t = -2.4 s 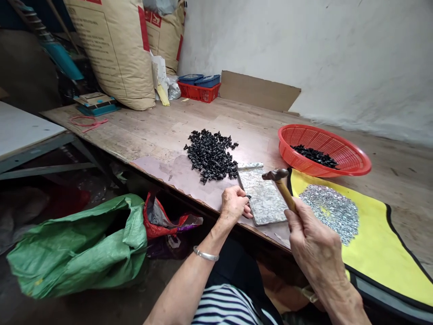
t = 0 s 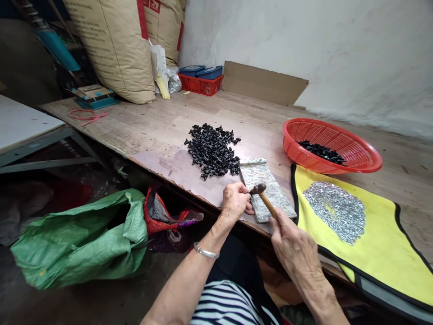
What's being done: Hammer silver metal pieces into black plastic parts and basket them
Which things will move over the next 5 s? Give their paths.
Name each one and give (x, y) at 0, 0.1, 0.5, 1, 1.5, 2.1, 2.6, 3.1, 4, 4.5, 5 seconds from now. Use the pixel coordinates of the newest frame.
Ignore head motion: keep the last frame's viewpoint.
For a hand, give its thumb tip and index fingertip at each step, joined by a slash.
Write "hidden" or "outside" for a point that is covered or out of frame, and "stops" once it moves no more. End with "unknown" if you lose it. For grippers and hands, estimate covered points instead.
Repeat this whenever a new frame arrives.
wooden-handled hammer: (271, 209) (272, 207) (277, 204) (279, 203) (279, 202) (271, 207) (278, 203) stops
small black plastic part: (250, 193) (251, 192) (250, 193) (251, 192) (250, 193) (250, 194) (250, 204) (253, 212) hidden hidden hidden
left hand: (250, 196)/(249, 193) (250, 196)/(249, 193) (250, 195)/(249, 192) (252, 196)/(249, 193) (253, 195)/(249, 194) (254, 195)/(249, 195) (253, 205)/(245, 205) (250, 217)/(250, 219) unknown
right hand: (276, 217)/(272, 204) (274, 218)/(270, 205) (285, 215)/(282, 201) (284, 217)/(280, 201) (283, 217)/(280, 198) (277, 219)/(273, 202) (282, 211)/(278, 207) (277, 213)/(273, 210) (271, 213)/(275, 225) (266, 173)/(262, 169) (233, 174)/(230, 173)

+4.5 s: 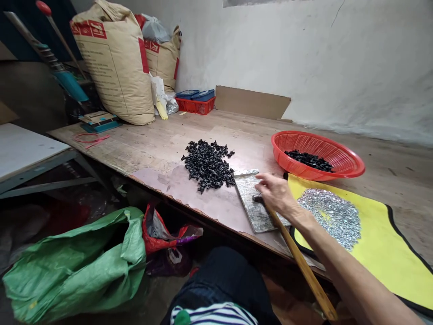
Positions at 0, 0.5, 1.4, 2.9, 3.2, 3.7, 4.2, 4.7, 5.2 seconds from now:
wooden-handled hammer: (287, 237) (287, 237) (287, 237) (287, 237) (287, 237) (287, 237) (287, 237) (279, 225) (281, 218)
small black plastic part: hidden hidden hidden (288, 230) (279, 230) (266, 228) (256, 224) (247, 209) (248, 208)
right hand: (258, 184)/(255, 180) (229, 187)/(226, 185) (261, 249)/(246, 231) (298, 231)/(296, 230) (284, 231)/(285, 234) (269, 229)/(271, 227) (259, 224)/(264, 226) (276, 229)/(284, 229) (279, 230)/(282, 233)

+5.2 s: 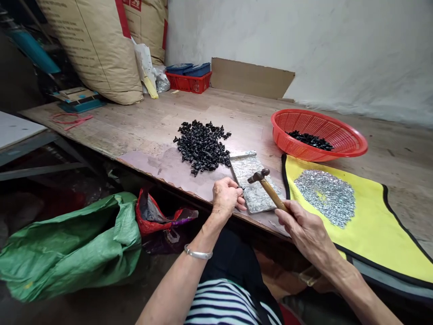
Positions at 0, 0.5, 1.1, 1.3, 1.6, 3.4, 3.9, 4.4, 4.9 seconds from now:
wooden-handled hammer: (276, 199) (268, 201) (263, 203) (289, 189) (278, 193) (273, 219) stops
left hand: (244, 190)/(238, 188) (245, 189)/(239, 188) (242, 190)/(238, 189) (243, 190)/(239, 189) (241, 191)/(239, 189) (196, 179)/(198, 179) (194, 175)/(192, 168) (213, 175)/(209, 176) (258, 211)/(252, 209)
right hand: (274, 210)/(276, 213) (275, 214)/(270, 204) (278, 216)/(271, 199) (282, 215)/(281, 192) (275, 215)/(275, 197) (282, 185)/(276, 190) (281, 185)/(282, 191) (289, 199)/(291, 204) (261, 210)/(261, 213)

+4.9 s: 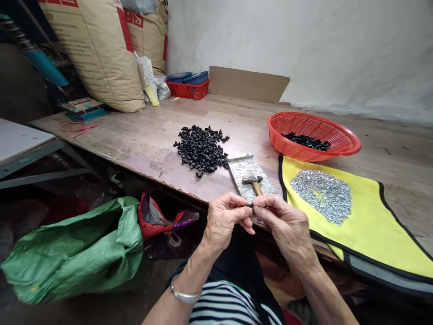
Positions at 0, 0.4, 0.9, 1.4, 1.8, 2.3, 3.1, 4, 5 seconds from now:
wooden-handled hammer: (259, 191) (259, 191) (259, 191) (259, 191) (266, 211) (262, 218) (262, 218) (265, 207) (261, 200)
small black plastic part: (251, 206) (249, 206) (249, 206) (248, 203) (238, 195) (250, 203) (245, 201) (238, 188) (238, 188)
left hand: (253, 208)/(247, 207) (253, 209)/(249, 209) (252, 209)/(249, 210) (251, 206)/(246, 206) (241, 193)/(236, 195) (251, 202)/(245, 203) (247, 201)/(242, 204) (244, 187)/(235, 188) (239, 191)/(236, 188)
right hand: (256, 207)/(256, 210) (251, 206)/(254, 206) (250, 207)/(255, 206) (249, 205)/(254, 206) (262, 214)/(274, 218) (254, 194)/(249, 197) (247, 199)/(247, 204) (262, 215)/(275, 223) (271, 213)/(270, 212)

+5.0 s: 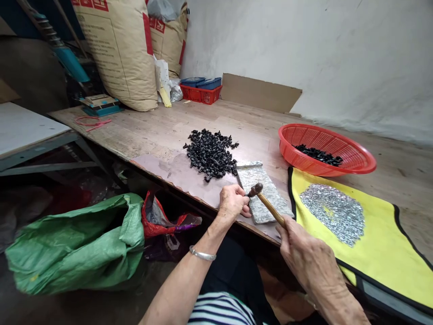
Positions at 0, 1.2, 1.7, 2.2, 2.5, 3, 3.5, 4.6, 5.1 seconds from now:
wooden-handled hammer: (273, 211) (290, 200) (265, 210) (281, 205) (270, 211) (274, 214) (280, 226) stops
small black plastic part: (248, 196) (249, 195) (247, 195) (246, 196) (246, 197) (249, 215) (253, 231) (330, 159) hidden
left hand: (249, 199)/(246, 196) (249, 198)/(246, 196) (249, 198)/(245, 196) (249, 198)/(245, 196) (249, 198)/(245, 196) (246, 220)/(241, 222) (251, 235)/(246, 233) (249, 232)/(246, 229) (206, 182)/(206, 181)
right hand: (282, 225)/(281, 224) (291, 226)/(295, 207) (285, 227)/(284, 209) (284, 229)/(286, 206) (274, 225)/(274, 211) (279, 220)/(280, 230) (252, 238)/(248, 235) (328, 167)/(325, 171) unknown

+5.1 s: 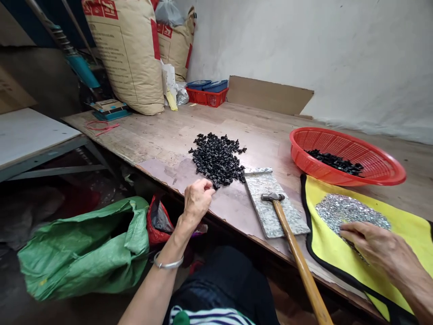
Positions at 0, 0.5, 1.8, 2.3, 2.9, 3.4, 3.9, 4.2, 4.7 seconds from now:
wooden-handled hammer: (292, 243) (292, 243) (292, 243) (292, 243) (292, 243) (292, 243) (294, 236) (305, 241) (301, 226)
small black plastic part: hidden hidden (272, 226) (273, 229) (270, 228) (272, 227) (260, 211) (259, 207) (258, 206)
left hand: (212, 190)/(213, 190) (217, 188)/(220, 185) (284, 235)/(275, 224) (281, 238)/(275, 230) (276, 234)/(272, 230) (281, 231)/(274, 227) (265, 213)/(257, 210) (262, 209)/(256, 207) (259, 208)/(256, 205)

